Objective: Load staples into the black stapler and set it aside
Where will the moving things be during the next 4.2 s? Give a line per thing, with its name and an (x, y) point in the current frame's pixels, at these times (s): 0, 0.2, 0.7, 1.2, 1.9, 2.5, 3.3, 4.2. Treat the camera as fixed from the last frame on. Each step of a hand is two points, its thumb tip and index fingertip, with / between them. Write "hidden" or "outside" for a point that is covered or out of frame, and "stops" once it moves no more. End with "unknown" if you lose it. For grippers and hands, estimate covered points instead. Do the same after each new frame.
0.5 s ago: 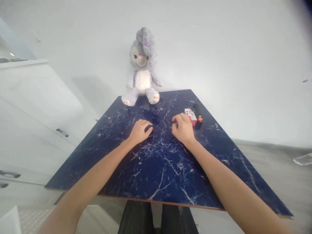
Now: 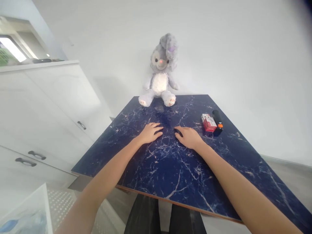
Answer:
black stapler with orange button: (217, 122) (217, 122) (217, 122) (189, 121) (149, 120) (136, 123) (134, 123) (131, 120)
small white box with black picture: (206, 117) (206, 117) (206, 117) (206, 117) (146, 118) (135, 117) stops
red and white staple box: (210, 123) (210, 123) (210, 123) (210, 123) (144, 124) (130, 122) (129, 121) (130, 115)
left hand: (163, 133)/(164, 128) (162, 133)/(164, 128) (162, 132)/(163, 128) (141, 124)/(143, 123) (135, 120)/(138, 119) (130, 128)/(131, 118) (128, 123)/(129, 121) (128, 116)/(129, 114)

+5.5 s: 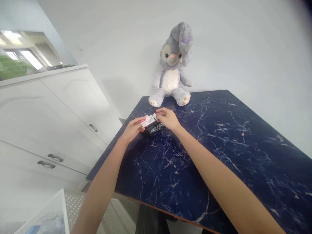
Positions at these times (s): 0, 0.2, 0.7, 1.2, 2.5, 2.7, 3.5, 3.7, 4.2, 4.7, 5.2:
small white box with black picture: (147, 119) (147, 119) (147, 119) (147, 119) (147, 119) (147, 119) (147, 119) (147, 119) (147, 119) (141, 122) (147, 130)
red and white staple box: (148, 121) (148, 120) (148, 119) (144, 117) (145, 127) (144, 127) (145, 126) (137, 120) (130, 130) hidden hidden
left hand: (145, 122)/(146, 118) (144, 123)/(146, 117) (145, 123)/(146, 116) (142, 119)/(143, 113) (145, 143)/(148, 123) (145, 142)/(148, 123) (141, 130)/(145, 128) (138, 125)/(139, 122) (145, 123)/(147, 120) (143, 123)/(142, 123) (137, 126)/(141, 122)
right hand: (158, 116)/(156, 113) (159, 114)/(157, 112) (159, 111)/(156, 110) (150, 118)/(148, 112) (162, 127)/(160, 120) (160, 129)/(157, 120) (162, 128)/(158, 119) (162, 128)/(158, 120) (162, 128)/(157, 121) stops

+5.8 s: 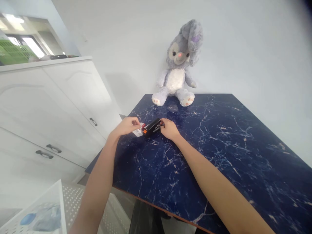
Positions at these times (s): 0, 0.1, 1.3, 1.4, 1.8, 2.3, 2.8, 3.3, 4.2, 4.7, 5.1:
black stapler with orange button: (153, 127) (153, 128) (154, 126) (154, 126) (152, 127) (181, 143) (203, 147) (200, 142) (189, 140) stops
red and white staple box: hidden hidden (142, 123) (148, 135) (161, 166) stops
red and white staple box: (143, 126) (143, 126) hidden hidden hidden hidden (166, 152) stops
red and white staple box: hidden hidden hidden hidden hidden hidden (196, 138) (196, 138) (196, 138) (196, 138) (190, 134)
left hand: (141, 127)/(139, 127) (141, 125)/(140, 125) (140, 131)/(142, 120) (144, 138)/(149, 127) (145, 123)/(146, 122) (175, 136)/(176, 133) (183, 138)/(183, 137) (181, 143)/(180, 138) (172, 134)/(173, 134) (172, 135)/(176, 135) (170, 134)/(176, 133)
right hand: (163, 127)/(159, 123) (163, 128)/(158, 123) (167, 121)/(163, 118) (166, 121)/(162, 118) (161, 125)/(157, 123) (188, 140)/(186, 140) (203, 152)/(209, 151) (204, 150)/(204, 148) (207, 146)/(206, 144) (211, 149)/(212, 147) (216, 150)/(215, 147)

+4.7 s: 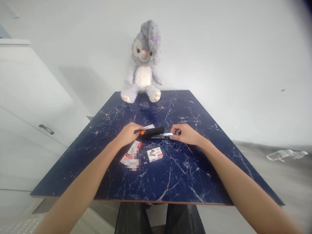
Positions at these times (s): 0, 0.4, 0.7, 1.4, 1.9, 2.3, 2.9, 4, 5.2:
red and white staple box: (136, 148) (136, 148) (136, 148) (136, 148) (132, 146) (166, 122) (162, 130) (146, 127) (150, 129)
red and white staple box: (149, 127) (147, 126) (141, 127) (140, 129) (140, 130) (140, 130) hidden hidden hidden
left hand: (140, 131)/(145, 130) (139, 130)/(145, 129) (140, 131)/(140, 127) (140, 129)/(141, 125) (137, 131)/(138, 129) (139, 125)/(137, 126) (155, 136)/(158, 127) (142, 124)/(142, 122) (146, 127)/(145, 126)
right hand: (171, 137)/(172, 136) (175, 137)/(174, 135) (175, 137)/(174, 136) (162, 137)/(159, 136) (139, 146)/(131, 146) (163, 126)/(167, 114) (163, 126)/(167, 129) (159, 135)/(160, 124) (167, 125)/(166, 125)

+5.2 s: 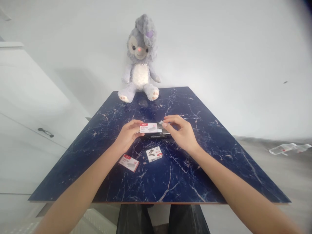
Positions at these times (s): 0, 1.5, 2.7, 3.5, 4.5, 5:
red and white staple box: (149, 128) (145, 130) (137, 144) (137, 144) (138, 149) (147, 141)
red and white staple box: hidden hidden (137, 133) (138, 131) (150, 148) (150, 148)
silver strip of staples: (160, 125) (170, 121) (168, 133) hidden hidden hidden
left hand: (144, 127)/(143, 125) (143, 130)/(144, 128) (145, 138)/(146, 128) (142, 132)/(143, 126) (136, 158)/(139, 145) (146, 147)/(147, 139)
right hand: (165, 123)/(164, 123) (167, 122)/(167, 121) (174, 133)/(170, 123) (167, 135)/(163, 120) (165, 138)/(158, 121) (165, 138)/(158, 122)

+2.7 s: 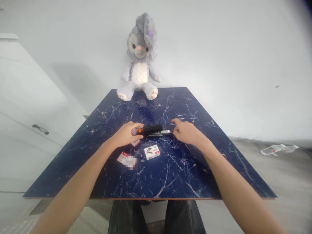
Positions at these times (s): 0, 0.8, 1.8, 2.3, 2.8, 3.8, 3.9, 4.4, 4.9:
black stapler with orange button: (150, 131) (155, 134) (155, 135) (155, 134) stops
red and white staple box: (127, 161) (127, 161) (127, 161) (127, 161) (127, 161) (149, 138) stops
red and white staple box: (136, 143) (136, 143) (136, 147) (145, 139) (148, 141) (148, 147) stops
red and white staple box: (135, 131) (137, 129) (148, 147) stops
left hand: (143, 137)/(144, 126) (140, 130)/(141, 125) (134, 156)/(137, 143) (144, 145)/(145, 137) (146, 149)/(149, 135) (147, 145)/(150, 127) (146, 148)/(151, 128) (149, 149)/(154, 129) (149, 144)/(152, 130)
right hand: (172, 132)/(168, 122) (164, 134)/(162, 119) (162, 137)/(156, 120) stops

